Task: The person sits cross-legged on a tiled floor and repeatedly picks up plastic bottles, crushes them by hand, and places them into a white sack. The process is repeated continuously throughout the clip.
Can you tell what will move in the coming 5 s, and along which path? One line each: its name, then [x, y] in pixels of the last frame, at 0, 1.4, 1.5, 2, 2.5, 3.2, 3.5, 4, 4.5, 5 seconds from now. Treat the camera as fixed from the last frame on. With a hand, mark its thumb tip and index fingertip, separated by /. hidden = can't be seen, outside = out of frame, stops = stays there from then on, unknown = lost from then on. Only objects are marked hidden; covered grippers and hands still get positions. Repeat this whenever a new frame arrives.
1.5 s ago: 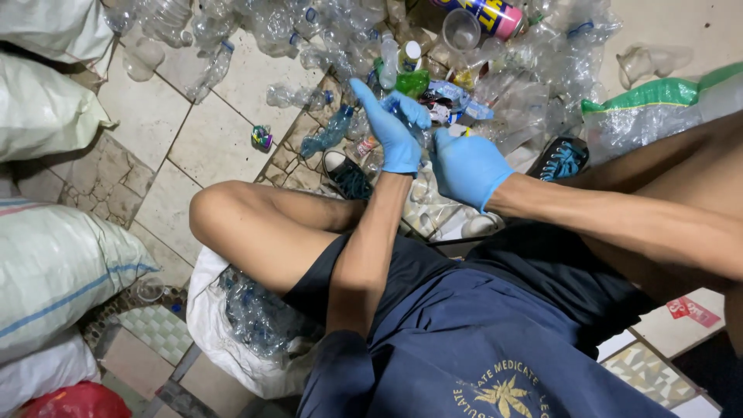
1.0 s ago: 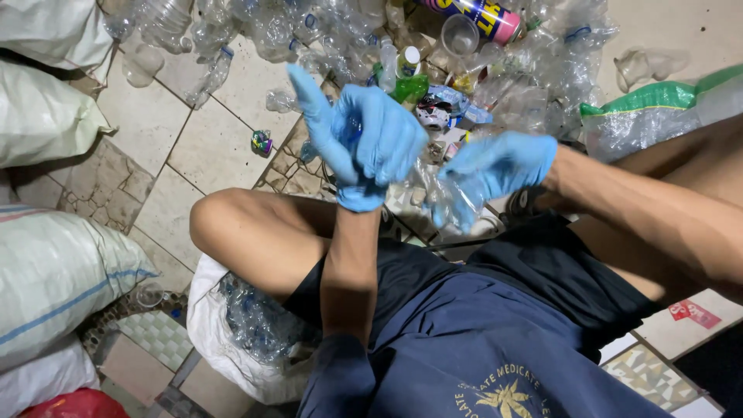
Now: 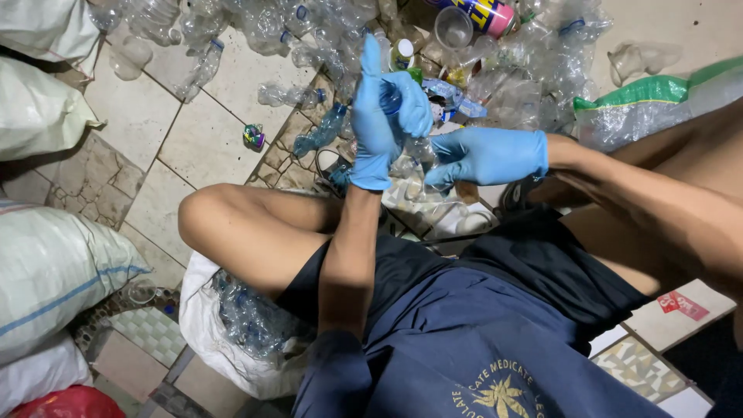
clear plastic bottle: [418, 145] [430, 156] [432, 160] [441, 170] [445, 182] [447, 180] [454, 164] [447, 159] [455, 159] [453, 147]
left hand: [361, 54]/[402, 124] [411, 152]/[416, 104] [420, 127]/[420, 107] [424, 158]/[429, 151] [430, 181]/[433, 177] [455, 195]/[439, 175] [449, 175]/[434, 167] [442, 168]/[436, 168] [464, 161]/[448, 179] [468, 159]/[457, 169]
right hand: [428, 183]/[454, 171] [439, 173]/[460, 190] [439, 181]/[456, 198] [457, 192]/[473, 187] [457, 199]/[457, 185] [460, 199]/[464, 181] [457, 143]/[476, 159] [450, 131]/[461, 143] [459, 113]/[485, 141] [444, 93]/[478, 124]

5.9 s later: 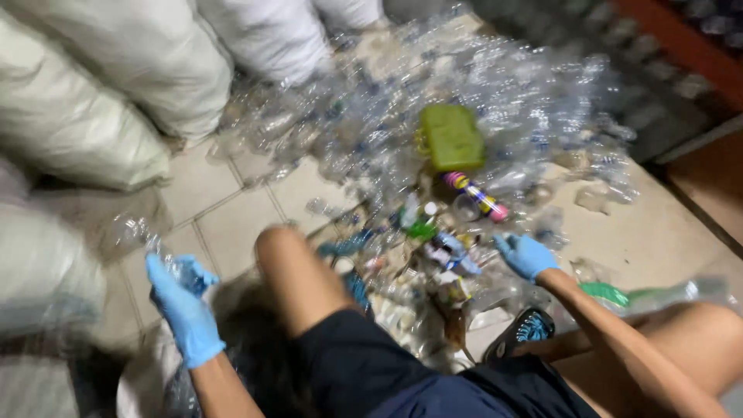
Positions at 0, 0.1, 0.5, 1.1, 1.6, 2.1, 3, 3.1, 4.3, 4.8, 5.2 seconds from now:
clear plastic bottle: [151, 244] [137, 293] [170, 407] hidden hidden hidden hidden hidden hidden hidden hidden
clear plastic bottle with blue neck: hidden hidden hidden hidden hidden [518, 160] [495, 192] [469, 190] [447, 234] [443, 245] [434, 251]
left hand: [153, 262]/[191, 263] [141, 305]/[177, 306] [180, 405]/outside [175, 355]/[160, 359] [387, 186]/[378, 188] [395, 200]/[380, 204] [431, 218]/[421, 193] [452, 234]/[447, 183] [445, 204]/[447, 217] [440, 221]/[438, 235] [412, 205]/[417, 221]
right hand: [492, 239]/[508, 260] [490, 244]/[509, 264] [496, 249]/[509, 254] [485, 256]/[499, 266] [461, 217]/[470, 215] [519, 150]/[521, 156] [489, 200]/[491, 189] [483, 213]/[482, 199] [459, 241]/[455, 256] [451, 268]/[454, 245] [431, 272]/[439, 245]

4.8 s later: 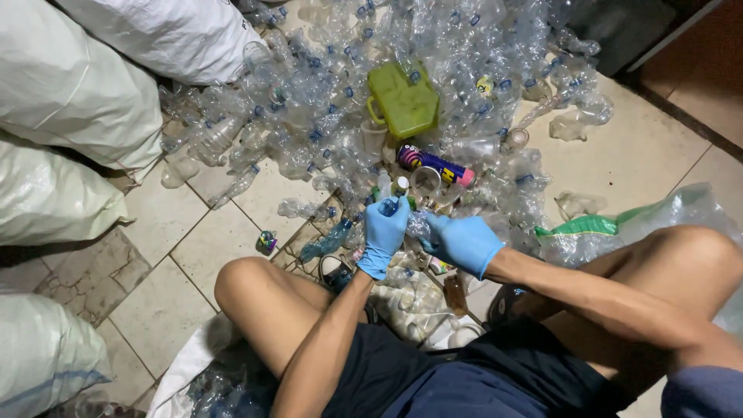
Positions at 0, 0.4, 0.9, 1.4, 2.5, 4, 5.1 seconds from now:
clear plastic bottle with blue neck: [418, 226] [408, 236] [426, 250] [418, 231] [424, 248] [412, 217] [438, 249]
left hand: [408, 203]/[408, 219] [373, 195]/[382, 212] [399, 196]/[392, 227] [400, 206]/[408, 218] [384, 195]/[377, 228] [401, 232]/[383, 182] [454, 272]/[432, 272]
right hand: [432, 247]/[430, 221] [412, 257]/[414, 226] [444, 224]/[410, 280] [408, 252]/[422, 241] [437, 202]/[399, 260] [423, 220]/[434, 243] [437, 235]/[439, 239]

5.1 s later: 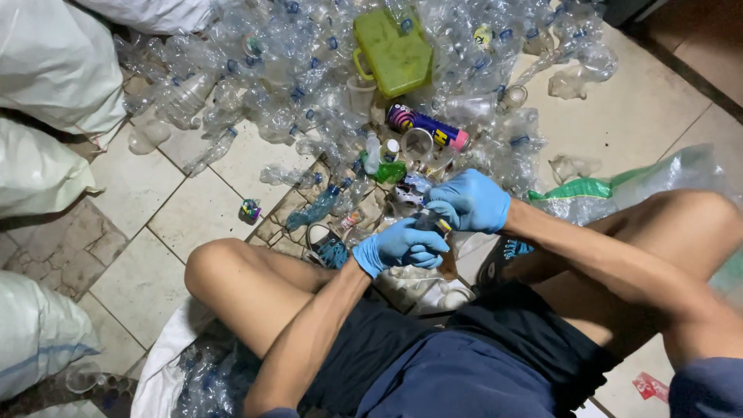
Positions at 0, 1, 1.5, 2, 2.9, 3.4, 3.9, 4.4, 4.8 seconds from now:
clear plastic bottle with blue neck: [432, 218] [458, 216] [437, 209] [437, 211] [439, 216] [442, 218] [431, 201] [436, 218] [450, 251]
left hand: [449, 243]/[425, 243] [449, 229]/[440, 230] [448, 216]/[418, 218] [419, 194]/[422, 219] [450, 226]/[429, 228] [454, 225]/[430, 224] [420, 183]/[420, 217] [442, 212]/[440, 217] [447, 252]/[452, 267]
right hand: [431, 204]/[433, 208] [457, 158]/[442, 162] [430, 182]/[436, 199] [436, 172]/[450, 202] [443, 185]/[460, 200] [431, 192]/[444, 203] [433, 172]/[451, 206] [444, 175]/[449, 207] [436, 235]/[432, 219]

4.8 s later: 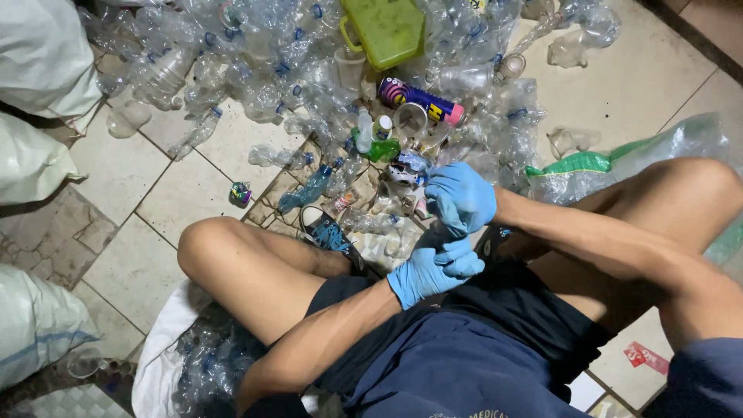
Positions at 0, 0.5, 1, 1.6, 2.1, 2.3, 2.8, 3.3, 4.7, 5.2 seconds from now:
clear plastic bottle with blue neck: [447, 230] [437, 192] [440, 180] [436, 187] [425, 171] [422, 171] [441, 183] [407, 143] outside hidden
open white woven sack: [203, 354] [203, 354] [203, 354] [203, 354] [203, 354] [203, 354] [203, 354] [203, 354] [203, 354] outside
left hand: [444, 230]/[449, 246] [429, 172]/[435, 201] [448, 188]/[435, 197] [458, 194]/[422, 197] [415, 165]/[419, 190] [414, 174]/[421, 196] [469, 191]/[440, 197] [398, 164]/[401, 157] [225, 405]/[231, 411] outside
right hand: [432, 214]/[428, 196] [438, 175]/[441, 165] [442, 145]/[430, 156] [423, 175]/[445, 174] [412, 141]/[428, 153] [416, 147]/[432, 152] [434, 147]/[458, 166] [469, 84]/[487, 139] unknown

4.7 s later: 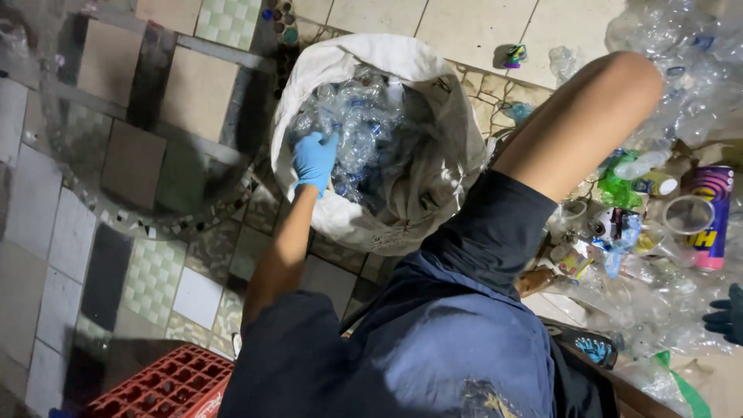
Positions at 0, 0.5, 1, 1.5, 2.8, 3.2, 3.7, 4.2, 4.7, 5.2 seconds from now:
open white woven sack: [374, 142] [375, 140] [377, 139] [363, 141] [331, 116] [338, 123] [359, 113] [358, 112] [356, 117] [362, 118]
left hand: [338, 133]/[330, 139] [311, 124]/[284, 127] [312, 147]/[304, 135] [314, 179]/[288, 153] [217, 186]/[189, 145] [229, 153]/[209, 139] [306, 116]/[309, 104] [286, 76]/[277, 31] [289, 124]/[277, 113] [303, 133]/[297, 114]

